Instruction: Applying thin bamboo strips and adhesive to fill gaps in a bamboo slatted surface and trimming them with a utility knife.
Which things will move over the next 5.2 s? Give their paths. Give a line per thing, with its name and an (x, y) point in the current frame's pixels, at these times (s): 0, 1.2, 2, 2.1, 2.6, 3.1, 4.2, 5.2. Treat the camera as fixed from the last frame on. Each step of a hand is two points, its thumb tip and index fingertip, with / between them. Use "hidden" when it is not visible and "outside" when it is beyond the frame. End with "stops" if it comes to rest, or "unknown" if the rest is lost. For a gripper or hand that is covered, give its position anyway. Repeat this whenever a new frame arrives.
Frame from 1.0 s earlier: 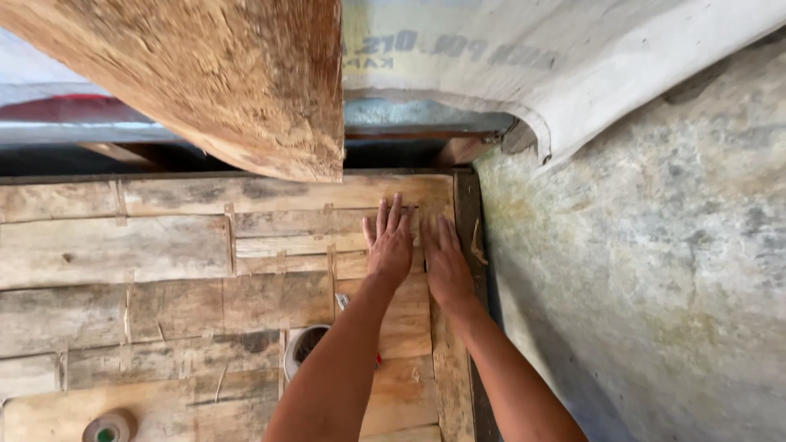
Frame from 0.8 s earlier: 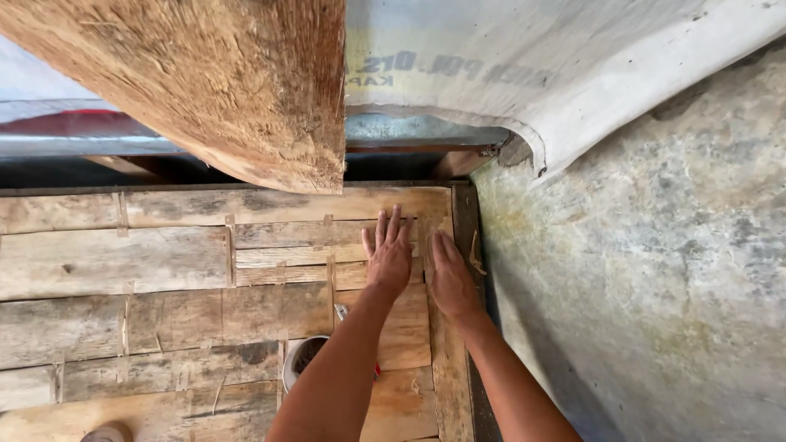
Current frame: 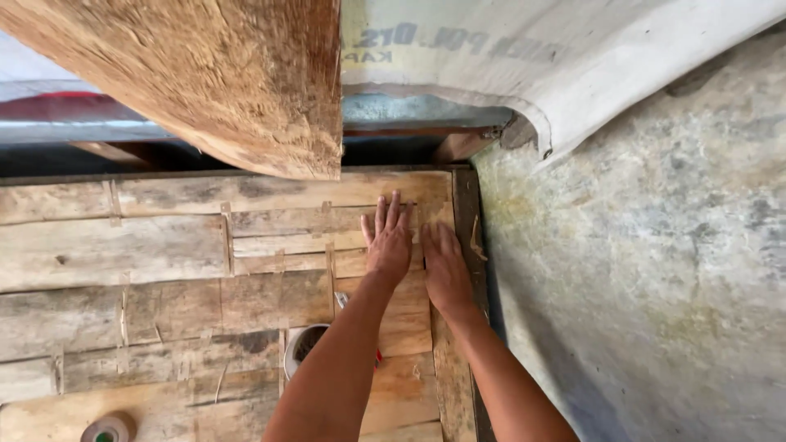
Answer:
red utility knife: (361, 330) (361, 330) (361, 330) (361, 330) (361, 330) (361, 330) (434, 281) (445, 299)
left hand: (408, 232)/(409, 200) (406, 234)/(408, 201) (384, 256)/(382, 259) (383, 265)/(381, 265) (384, 277)/(385, 277) (336, 254)/(343, 247) (355, 322)/(349, 309) (378, 334)/(369, 277)
right hand: (440, 265)/(426, 224) (445, 286)/(421, 246) (426, 276)/(431, 254) (423, 280)/(429, 271) (420, 286)/(428, 276) (422, 288)/(431, 278) (427, 304)/(436, 290) (428, 321)/(453, 305)

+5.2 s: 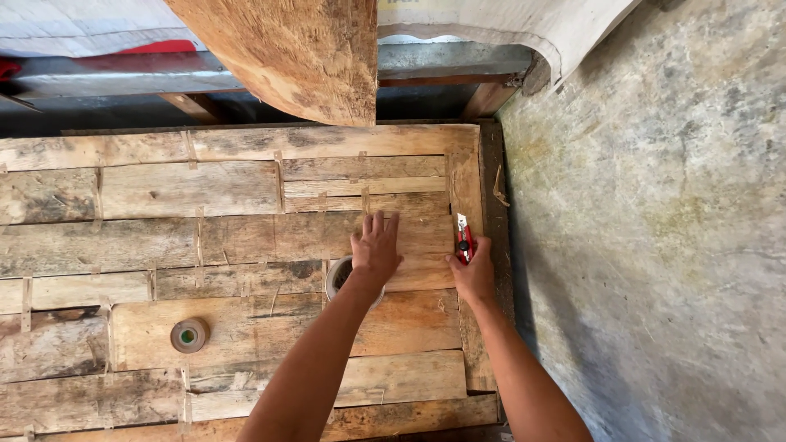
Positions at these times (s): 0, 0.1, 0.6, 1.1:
white cup with brown contents: (352, 282) (352, 282) (352, 282) (327, 264)
left hand: (402, 261)/(395, 211) (398, 251)/(393, 211) (403, 304)/(376, 243) (355, 287)/(344, 227)

